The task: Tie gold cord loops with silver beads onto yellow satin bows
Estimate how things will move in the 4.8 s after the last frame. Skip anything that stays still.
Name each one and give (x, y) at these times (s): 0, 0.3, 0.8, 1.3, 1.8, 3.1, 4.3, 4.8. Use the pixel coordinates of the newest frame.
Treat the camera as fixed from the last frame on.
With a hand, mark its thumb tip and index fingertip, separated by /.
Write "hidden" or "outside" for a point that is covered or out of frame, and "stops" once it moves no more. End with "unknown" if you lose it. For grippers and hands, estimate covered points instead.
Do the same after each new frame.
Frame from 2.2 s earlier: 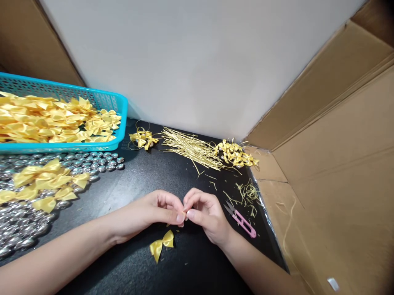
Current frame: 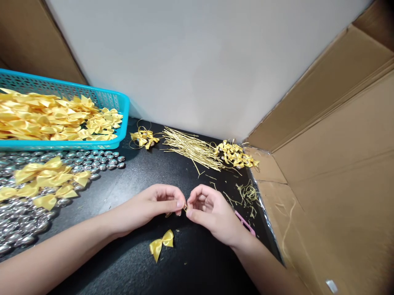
gold cord loop: (185, 208) (185, 208) (186, 202) (187, 198) (184, 207) (182, 219) (184, 212) (185, 212)
left hand: (188, 206)/(178, 215) (191, 203)/(182, 213) (190, 198)/(181, 207) (188, 198)/(181, 206) (187, 212)/(178, 221) (185, 225)/(178, 231) (190, 221)/(187, 225) (189, 215)/(186, 223)
right hand: (180, 220)/(191, 206) (187, 216)/(191, 207) (189, 207)/(196, 199) (191, 198)/(190, 204) (188, 205)/(185, 210) (183, 211)/(184, 221) (185, 208)/(185, 217) (186, 207)/(184, 211)

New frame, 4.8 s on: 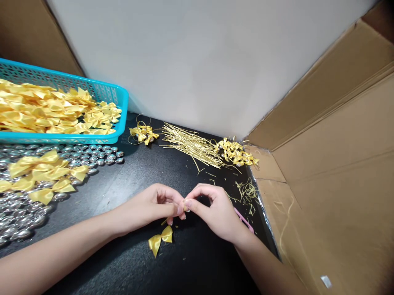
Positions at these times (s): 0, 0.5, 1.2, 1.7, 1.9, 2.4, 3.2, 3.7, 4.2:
gold cord loop: (185, 208) (186, 206) (190, 204) (189, 190) (188, 198) (185, 198) (180, 194) (181, 191) (183, 196)
left hand: (189, 211)/(185, 220) (191, 211)/(186, 218) (190, 204)/(187, 215) (182, 185)/(185, 191) (187, 200)/(186, 214) (185, 196)/(180, 207) (183, 197)/(179, 205) (185, 194)/(182, 201) (184, 194)/(179, 204)
right hand: (185, 203)/(183, 208) (187, 200)/(186, 204) (193, 202)/(196, 193) (195, 197)/(196, 192) (195, 199)/(193, 203) (178, 204)/(184, 199) (180, 200)/(190, 191) (182, 199)/(194, 190) (182, 200)/(193, 198)

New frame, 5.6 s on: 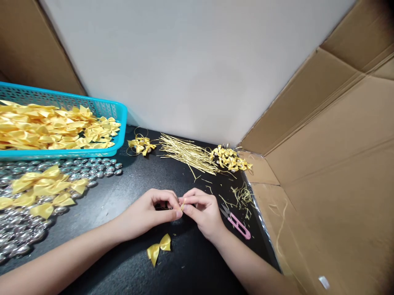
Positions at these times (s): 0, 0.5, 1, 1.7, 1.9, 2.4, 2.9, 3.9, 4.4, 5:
gold cord loop: (181, 206) (180, 210) (179, 218) (168, 235) (167, 238) (172, 229) (174, 226) (171, 228) (170, 224) (171, 221)
left hand: (182, 213)/(176, 221) (182, 217)/(176, 225) (179, 231)/(174, 235) (169, 257)/(165, 255) (169, 261)/(164, 257) (172, 246)/(168, 245) (174, 242)/(169, 240) (173, 241)/(167, 241) (170, 230)/(172, 224) (186, 209)/(183, 214)
right hand: (179, 208)/(180, 204) (180, 208)/(180, 205) (173, 219)/(175, 213) (165, 243)/(158, 234) (162, 248)/(161, 242) (167, 230)/(175, 234) (173, 224)/(180, 229) (182, 208)/(189, 211) (175, 215)/(182, 215) (175, 212)/(183, 210)

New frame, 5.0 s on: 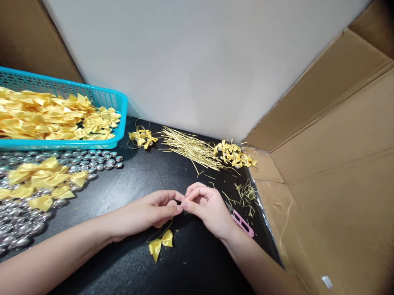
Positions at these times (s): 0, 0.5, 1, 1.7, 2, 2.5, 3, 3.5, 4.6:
gold cord loop: (173, 218) (180, 204) (180, 201) (181, 208) (184, 208) (183, 202) (183, 205) (184, 203) (182, 206)
left hand: (189, 206)/(186, 210) (189, 206)/(183, 216) (186, 203)/(183, 210) (189, 207)/(184, 215) (186, 207)/(181, 215) (184, 203)/(178, 210) (184, 208)/(176, 215) (182, 205)/(174, 212) (183, 208)/(177, 216)
right hand: (177, 209)/(186, 207) (188, 200)/(192, 202) (193, 193)/(195, 195) (181, 204)/(191, 199) (182, 203)/(190, 198) (187, 204)/(189, 206) (187, 200)/(188, 207) (192, 201)/(193, 204) (181, 211)/(185, 209)

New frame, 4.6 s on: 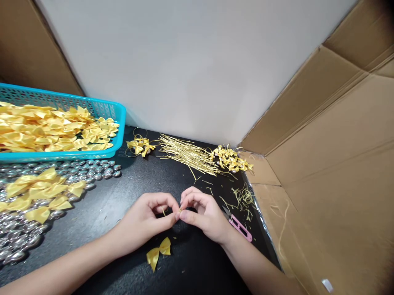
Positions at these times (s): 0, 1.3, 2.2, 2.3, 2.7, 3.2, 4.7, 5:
gold cord loop: (179, 212) (182, 202) (184, 203) (184, 203) (184, 202) (186, 205) (195, 204) (204, 197)
left hand: (180, 214)/(175, 223) (180, 201)/(173, 210) (184, 210)/(177, 220) (183, 210)/(179, 221) (182, 208)/(176, 219) (182, 211)/(172, 224) (195, 208)/(202, 197) (202, 202)/(198, 209)
right hand: (177, 217)/(182, 215) (186, 202)/(192, 204) (192, 194)/(196, 195) (191, 195)/(197, 194) (194, 192)/(199, 186) (204, 182)/(210, 178) (196, 204)/(194, 210) (215, 195)/(214, 199)

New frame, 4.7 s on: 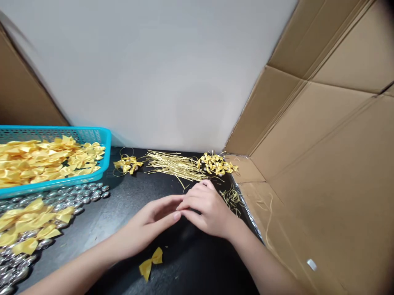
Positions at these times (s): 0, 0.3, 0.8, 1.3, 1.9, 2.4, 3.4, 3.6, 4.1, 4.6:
gold cord loop: (180, 210) (190, 203) (195, 212) (217, 204) (226, 202) (225, 211) (164, 245) (163, 279) (182, 274) (183, 253)
pink thread snips: (227, 224) (227, 224) (223, 218) (231, 210) (231, 210) (243, 196) (234, 211) stops
yellow satin bow: (151, 261) (151, 261) (151, 261) (151, 261) (151, 261) (151, 261) (151, 261) (151, 261) (151, 261) (157, 248)
left hand: (180, 213)/(188, 203) (188, 208)/(187, 216) (192, 210)/(189, 221) (209, 196)/(210, 204) (227, 199)/(228, 210) (227, 197)/(228, 205) outside outside (136, 288)/(156, 257) (164, 242)/(158, 250)
right hand: (181, 209)/(179, 216) (200, 199)/(200, 204) (221, 219)/(218, 217) (236, 206)/(230, 215) (231, 205)/(221, 215) (242, 199)/(237, 197) (180, 207)/(176, 226) (180, 215)/(184, 221) (202, 216)/(204, 207) (185, 210)/(186, 216)

